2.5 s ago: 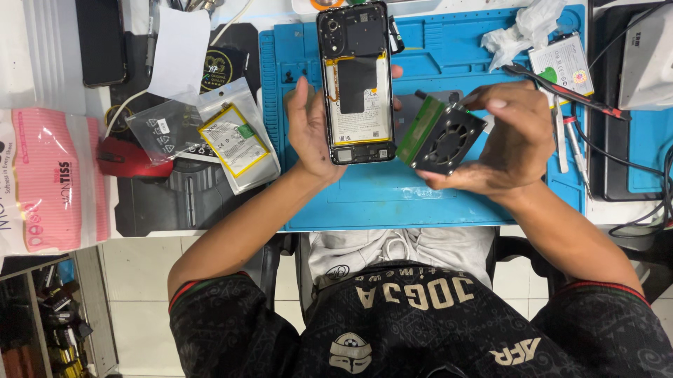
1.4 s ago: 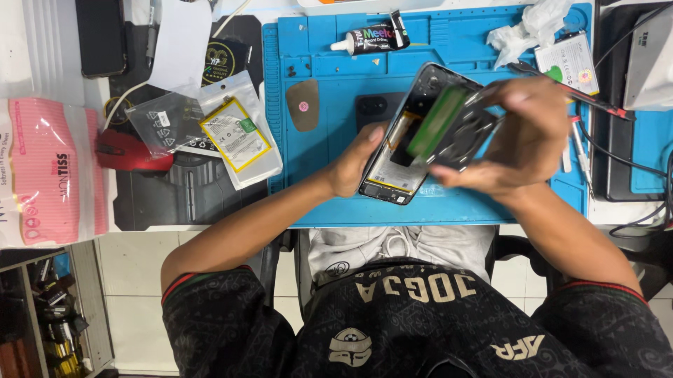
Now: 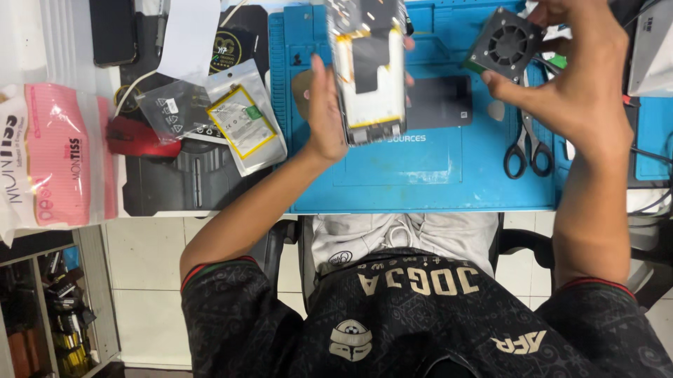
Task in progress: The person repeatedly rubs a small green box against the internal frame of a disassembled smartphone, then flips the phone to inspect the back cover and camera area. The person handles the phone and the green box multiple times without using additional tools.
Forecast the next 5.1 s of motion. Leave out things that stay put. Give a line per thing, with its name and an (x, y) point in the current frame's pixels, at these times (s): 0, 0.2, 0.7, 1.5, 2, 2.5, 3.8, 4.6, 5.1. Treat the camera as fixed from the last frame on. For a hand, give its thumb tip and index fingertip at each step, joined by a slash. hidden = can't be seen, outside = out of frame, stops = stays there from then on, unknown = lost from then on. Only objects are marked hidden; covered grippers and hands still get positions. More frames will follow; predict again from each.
small green box with black fan: (505, 45) (495, 83) (484, 85) stops
smartphone body: (368, 68) (328, 63) (321, 83) (359, 96) (372, 94) (369, 73) (391, 97) (391, 97) (416, 127)
light blue phone back cover: (433, 102) (433, 102) (433, 102) (465, 78) (532, 82) (405, 97) (395, 98) (394, 99) (417, 130)
left hand: (312, 55)/(388, 42) (268, 52)/(343, 29) (268, 81)/(326, 44) (306, 96)/(381, 80) (324, 100)/(391, 75) (352, 121)/(380, 85) (362, 132)/(386, 94) (367, 122)/(398, 83) (385, 136)/(406, 112)
right hand: (493, 77)/(536, 21) (492, 103)/(522, 37) (433, 133)/(431, 51) (465, 106)/(465, 94) (584, 108)/(513, 69) (384, 148)/(492, 87) (367, 141)/(477, 91) (371, 143)/(474, 99) (449, 88)/(485, 41)

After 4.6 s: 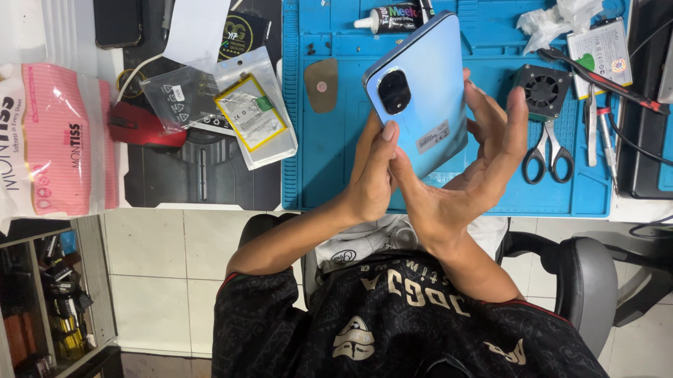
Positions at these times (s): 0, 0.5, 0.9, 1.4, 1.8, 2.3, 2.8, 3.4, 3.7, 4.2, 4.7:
smartphone body: (419, 97) (442, 129) (443, 144) (447, 147) (446, 151) (438, 155) (436, 158) (440, 167) (443, 169) stops
light blue phone back cover: (422, 99) (443, 133) (444, 146) (448, 151) (446, 155) (439, 159) (436, 163) (439, 171) stops
left hand: (392, 123)/(425, 80) (407, 137)/(429, 111) (393, 136)/(436, 121) (403, 142)/(430, 119) (410, 151)/(422, 142) (415, 171)/(417, 148) (412, 137)/(417, 97) (415, 151)/(423, 115) (416, 153)/(424, 110) (412, 152)/(421, 100) (416, 146)/(422, 98)
right hand: (391, 144)/(515, 106) (487, 92)/(530, 41) (479, 93)/(518, 55) (461, 103)/(507, 47) (459, 115)/(500, 59) (453, 120)/(498, 64) (448, 123)/(501, 55) (460, 126)/(524, 64) (460, 121)/(528, 57) (452, 131)/(522, 62) (449, 121)/(520, 63)

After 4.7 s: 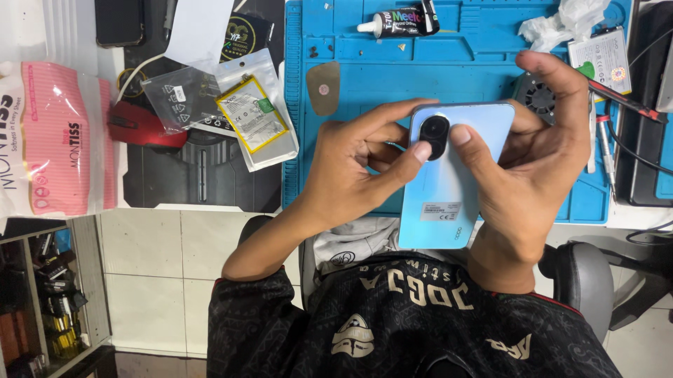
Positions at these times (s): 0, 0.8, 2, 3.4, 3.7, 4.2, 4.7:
smartphone body: (449, 173) (457, 170) (445, 166) (440, 156) (439, 162) (452, 151) (458, 158)
light blue phone back cover: (449, 175) (457, 172) (445, 169) (437, 161) (436, 169) (452, 155) (457, 161)
left hand: (422, 148)/(429, 101) (427, 154)/(431, 105) (418, 134)/(409, 131) (416, 144)/(393, 126) (426, 161)/(416, 140) (412, 139)/(405, 128) (430, 159)/(430, 143)
right hand: (454, 124)/(527, 68) (453, 127)/(528, 63) (460, 131)/(476, 103) (455, 164)/(465, 144) (446, 167)/(458, 149) (479, 149)/(509, 112) (466, 149)/(504, 102)

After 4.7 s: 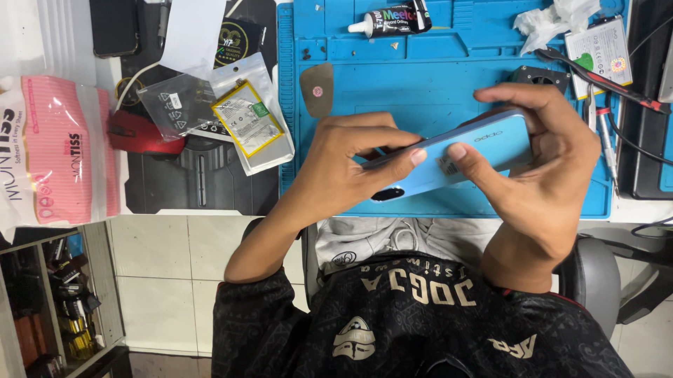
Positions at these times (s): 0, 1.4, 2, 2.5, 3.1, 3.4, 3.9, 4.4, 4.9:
smartphone body: (447, 155) (460, 138) (448, 143) (468, 135) (479, 118) (508, 110) (499, 107) (504, 111) (501, 117)
light blue phone back cover: (447, 159) (460, 140) (448, 145) (467, 138) (478, 120) (507, 115) (500, 113) (503, 117) (501, 123)
left hand: (419, 158)/(419, 141) (419, 137)/(420, 127) (418, 115)/(399, 134) (437, 84)/(425, 87) (428, 82)/(419, 86) (436, 112)/(417, 86) (452, 119)/(444, 99) (452, 124)/(450, 106) (448, 128)/(440, 114)
right hand: (455, 146)/(491, 97) (485, 87)/(543, 29) (482, 92)/(525, 21) (502, 73)/(548, 7) (506, 118)/(555, 58) (541, 109)/(626, 55) (467, 119)/(615, 61) (516, 107)/(602, 71) (569, 100)/(604, 66)

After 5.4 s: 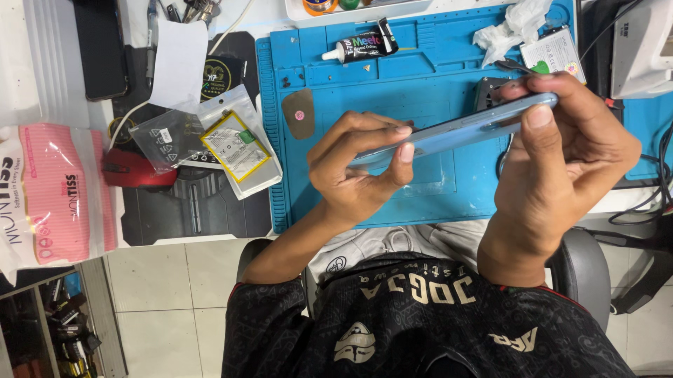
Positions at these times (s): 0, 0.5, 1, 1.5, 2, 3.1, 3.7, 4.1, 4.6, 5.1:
smartphone body: (455, 130) (459, 141) (460, 134) (443, 145) (439, 146) (434, 148) (431, 151) (437, 147) (432, 152) (435, 154)
light blue phone back cover: (456, 135) (461, 144) (460, 135) (443, 146) (440, 147) (434, 149) (431, 152) (438, 148) (432, 153) (435, 155)
left hand: (414, 141)/(403, 129) (437, 150)/(437, 124) (420, 150)/(410, 131) (403, 145)/(404, 90) (407, 146)/(404, 99) (399, 146)/(396, 112) (392, 133)/(395, 108) (400, 136)/(401, 92) (392, 133)/(393, 120) (397, 132)/(400, 104)
right hand: (534, 109)/(536, 88) (509, 89)/(507, 68) (475, 120)/(495, 75) (457, 127)/(469, 85) (454, 128)/(463, 89) (446, 130)/(450, 89) (442, 132)/(447, 96) (448, 124)/(445, 92) (444, 136)/(454, 91) (449, 133)/(454, 99)

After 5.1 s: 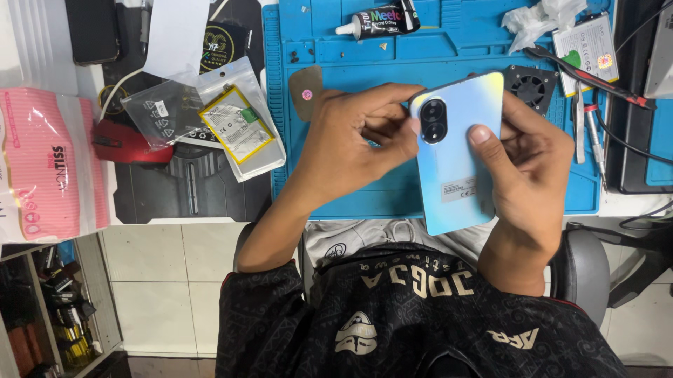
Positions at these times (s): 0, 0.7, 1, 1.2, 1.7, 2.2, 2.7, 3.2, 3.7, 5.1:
smartphone body: (457, 151) (452, 153) (451, 157) (453, 160) (466, 177) (467, 194) (471, 195) (468, 191) (466, 186) (451, 143)
light blue phone back cover: (457, 152) (452, 154) (452, 158) (455, 160) (470, 177) (472, 193) (475, 193) (473, 190) (470, 184) (451, 143)
left hand: (419, 126)/(425, 94) (416, 128)/(414, 117) (406, 104)/(415, 108) (397, 91)/(416, 93) (422, 143)/(425, 119) (430, 174)/(427, 151) (429, 178)/(428, 158) (423, 163)/(418, 145) (425, 175)/(405, 135) (408, 98)/(414, 57)
right hand: (474, 129)/(481, 92) (466, 134)/(479, 91) (466, 130)/(470, 90) (466, 126)/(463, 82) (464, 130)/(438, 103) (450, 144)/(419, 114) (455, 142)/(424, 122) (451, 140)/(424, 113) (454, 141)/(424, 107) (470, 150)/(505, 72)

